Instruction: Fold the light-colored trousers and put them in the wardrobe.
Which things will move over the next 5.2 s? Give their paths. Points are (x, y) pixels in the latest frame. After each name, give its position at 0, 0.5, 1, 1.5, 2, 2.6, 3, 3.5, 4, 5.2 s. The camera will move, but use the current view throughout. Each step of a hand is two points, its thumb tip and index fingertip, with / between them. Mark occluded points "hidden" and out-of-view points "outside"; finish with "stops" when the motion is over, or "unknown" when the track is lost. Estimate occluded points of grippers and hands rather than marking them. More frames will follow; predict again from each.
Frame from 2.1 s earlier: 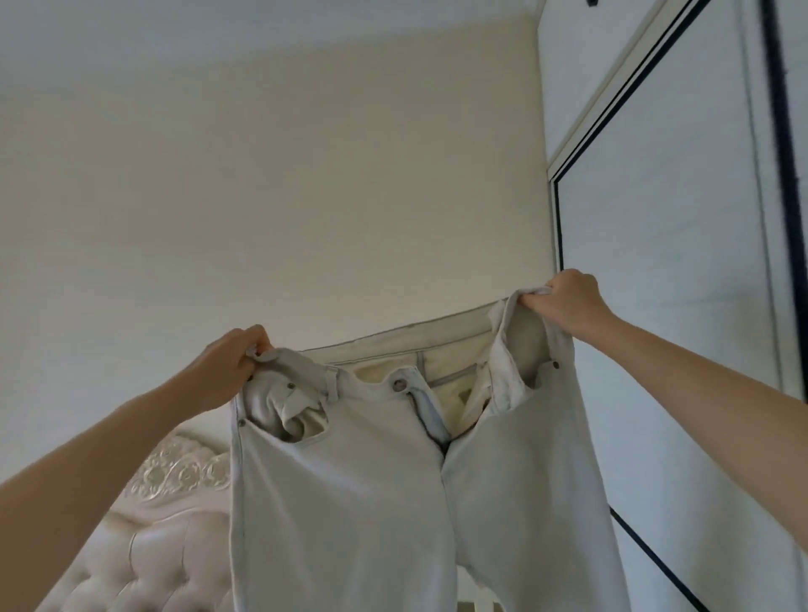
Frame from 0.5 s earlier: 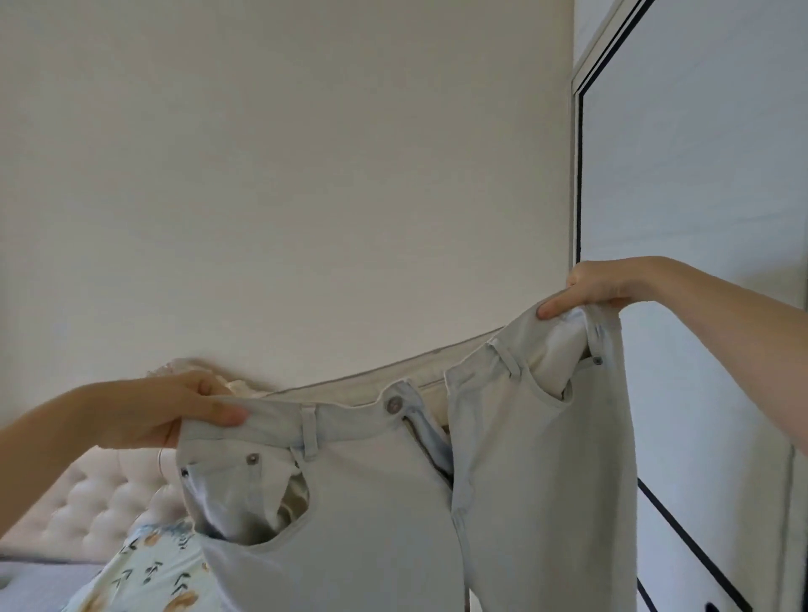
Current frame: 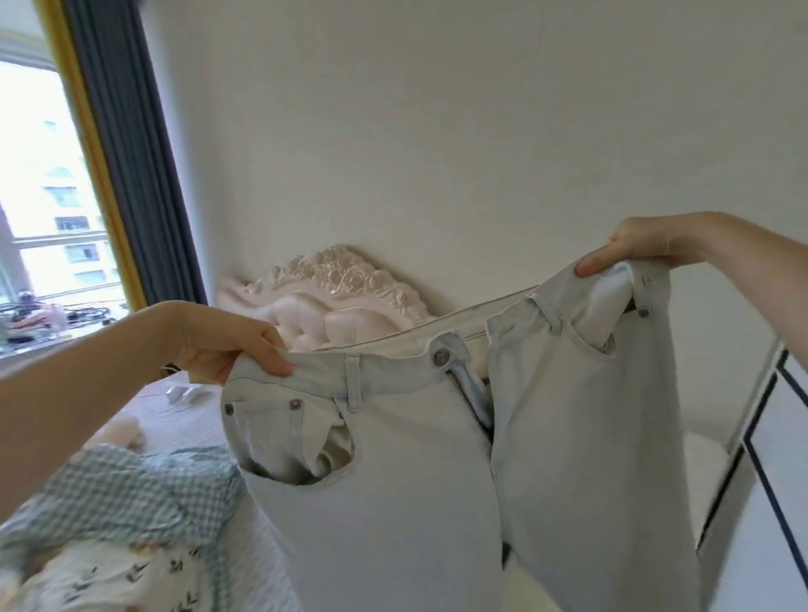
light-colored trousers: (473, 492) (286, 581) (237, 595) (203, 577) outside outside outside outside outside outside
right hand: (581, 280)/(604, 286) (343, 401)/(376, 390) (294, 437)/(310, 435) (238, 432)/(253, 439) (203, 473)/(213, 474) (219, 507)/(241, 498) (223, 520)/(224, 520) (166, 540)/(172, 529) outside/(65, 604) (145, 579)/(174, 568)

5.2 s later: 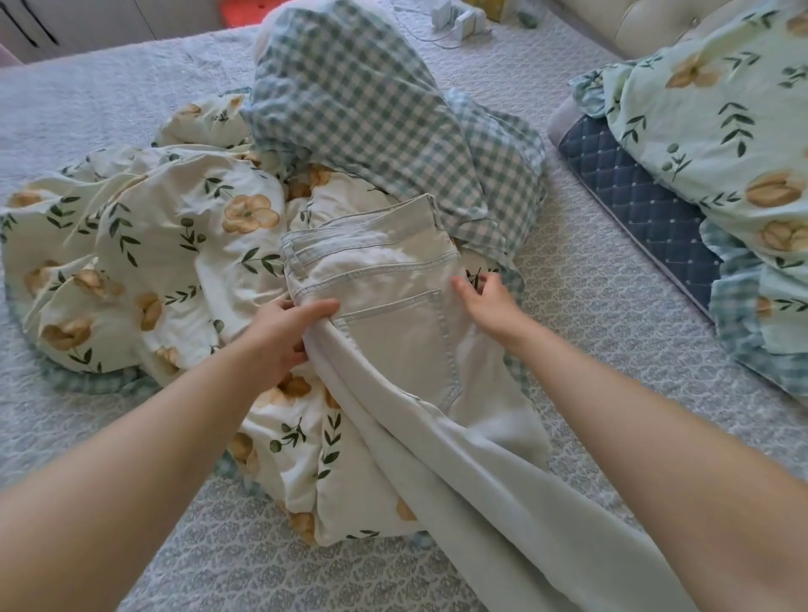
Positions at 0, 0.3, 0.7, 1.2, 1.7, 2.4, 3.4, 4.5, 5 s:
light-colored trousers: (454, 423) (464, 394) (487, 275) (472, 303) (473, 297) (485, 324) (525, 372) (556, 383) (555, 410)
left hand: (338, 304)/(319, 305) (317, 276)/(308, 268) (314, 134)/(305, 129) (361, 199)/(350, 226) (335, 217)/(329, 221) (485, 426)/(484, 427) (536, 506)/(540, 501) (641, 600)/(624, 574) outside
right hand: (450, 277)/(476, 277) (453, 238)/(455, 254) (460, 75)/(467, 89) (470, 247)/(478, 230) (458, 326)/(456, 323) (540, 467)/(556, 449) (608, 545)/(620, 536) (720, 468)/(713, 480) outside/(730, 595)

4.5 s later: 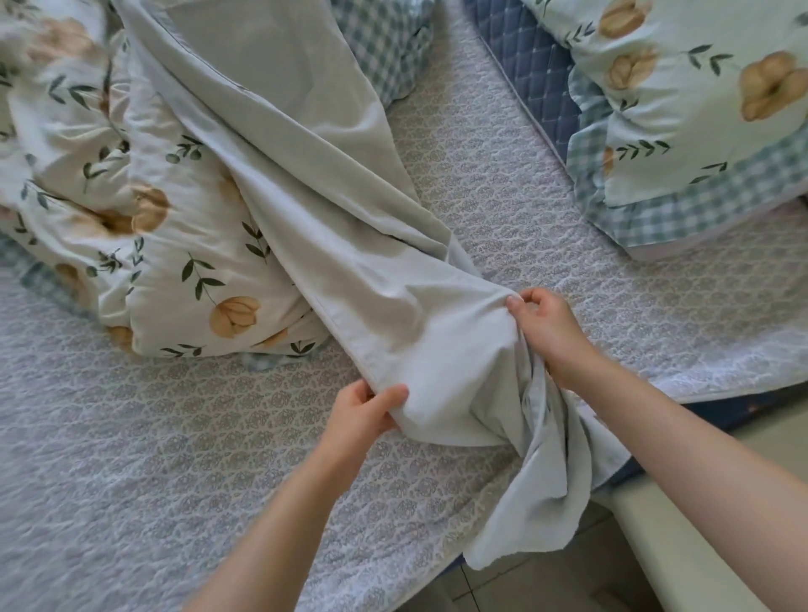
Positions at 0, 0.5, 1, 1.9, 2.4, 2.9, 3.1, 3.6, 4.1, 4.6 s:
light-colored trousers: (360, 215) (347, 235) (341, 242) (383, 275) (380, 278) (386, 270) (386, 262) (419, 271) (427, 277) (370, 289)
left hand: (407, 390)/(406, 377) (419, 440)/(422, 434) (422, 490)/(420, 475) (502, 563)/(499, 568) (466, 561)/(458, 547) (429, 555)/(430, 563) (460, 465)/(459, 465) (497, 336)/(502, 340) (459, 306)/(449, 302) (399, 374)/(393, 369)
right hand: (507, 294)/(504, 306) (491, 400)/(492, 391) (506, 453)/(527, 453) (663, 420)/(667, 423) (596, 508)/(593, 483) (589, 487)/(597, 466) (573, 481)/(591, 460) (675, 497)/(689, 503) (648, 570)/(683, 571) outside

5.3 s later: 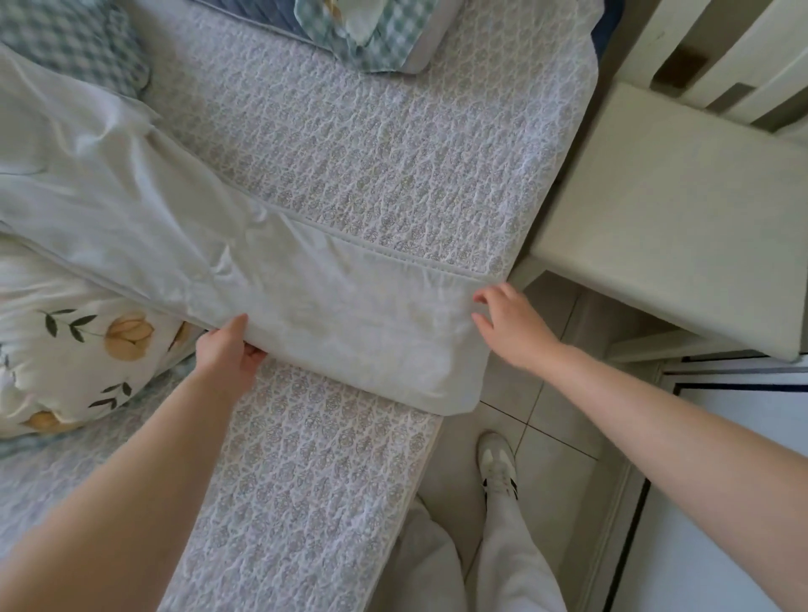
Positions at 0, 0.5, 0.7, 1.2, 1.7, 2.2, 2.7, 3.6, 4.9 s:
light-colored trousers: (189, 233) (168, 222) (154, 212) (155, 224) (151, 221) (176, 217) (179, 233) (173, 247) (156, 228)
left hand: (248, 317)/(244, 313) (209, 307)/(203, 303) (179, 283)/(176, 280) outside outside (132, 162)/(105, 122) (141, 188)/(129, 135) (122, 190)/(122, 158) (289, 351)/(287, 342)
right hand: (475, 310)/(476, 296) (487, 271)/(490, 271) (442, 248)/(440, 230) (238, 178)/(255, 192) (208, 169)/(207, 167) (134, 98)/(149, 98) (134, 129)/(146, 126) (175, 236)/(141, 225) (360, 246)/(371, 245)

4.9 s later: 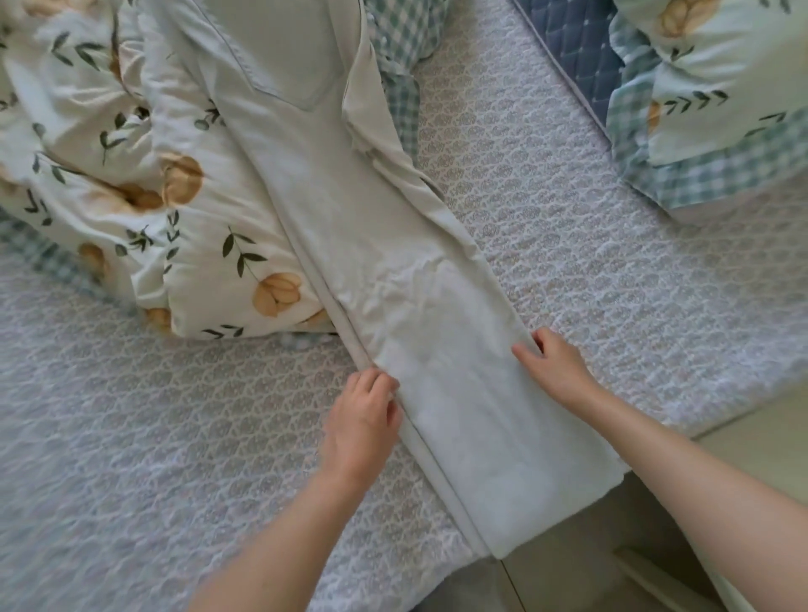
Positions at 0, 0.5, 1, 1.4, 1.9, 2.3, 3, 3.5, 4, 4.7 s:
light-colored trousers: (366, 215) (370, 230) (400, 251) (409, 270) (418, 289) (425, 300) (449, 314) (403, 257) (408, 267) (430, 295)
left hand: (393, 403)/(397, 393) (411, 420)/(410, 421) (461, 448)/(456, 449) (446, 479)/(448, 469) (483, 526)/(471, 532) (518, 554)/(497, 533) (550, 601)/(536, 590) (376, 416)/(378, 410) (460, 465)/(445, 452) (484, 528)/(471, 497)
right hand: (514, 346)/(526, 353) (540, 383)/(539, 397) (553, 420)/(545, 423) (562, 425)/(557, 438) (588, 451)/(594, 452) (590, 477)/(583, 457) (634, 511)/(618, 511) (555, 299)/(544, 303) (553, 386)/(543, 385) (609, 447)/(559, 413)

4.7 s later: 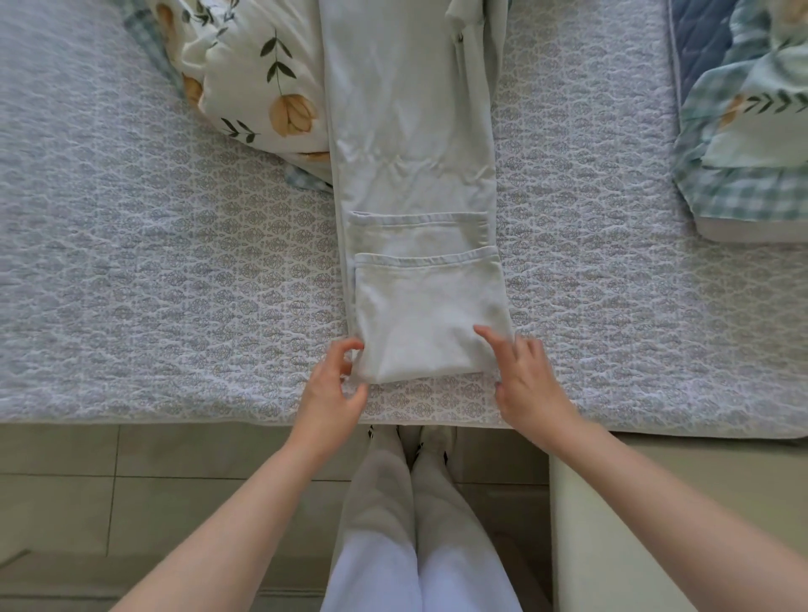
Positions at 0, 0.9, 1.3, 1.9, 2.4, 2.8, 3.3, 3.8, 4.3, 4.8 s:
light-colored trousers: (410, 158) (427, 137) (423, 115) (461, 238) (477, 232) (439, 212) (438, 208) (433, 203) (435, 206) (438, 210)
left hand: (368, 383)/(366, 347) (382, 379)/(388, 314) (383, 351)/(399, 309) (401, 538)/(390, 548) (401, 437)/(388, 438) (385, 248)/(390, 249) (400, 300)/(409, 296) (394, 352)/(397, 351) (370, 307)/(365, 305) (498, 280)/(494, 247)
right hand: (510, 384)/(478, 328) (519, 339)/(504, 313) (535, 366)/(518, 337) (561, 528)/(573, 530) (573, 417)/(616, 431) (524, 227)/(523, 235) (496, 312)/(512, 294) (493, 336)/(488, 325) (516, 288)/(535, 314) (522, 221)/(534, 217)

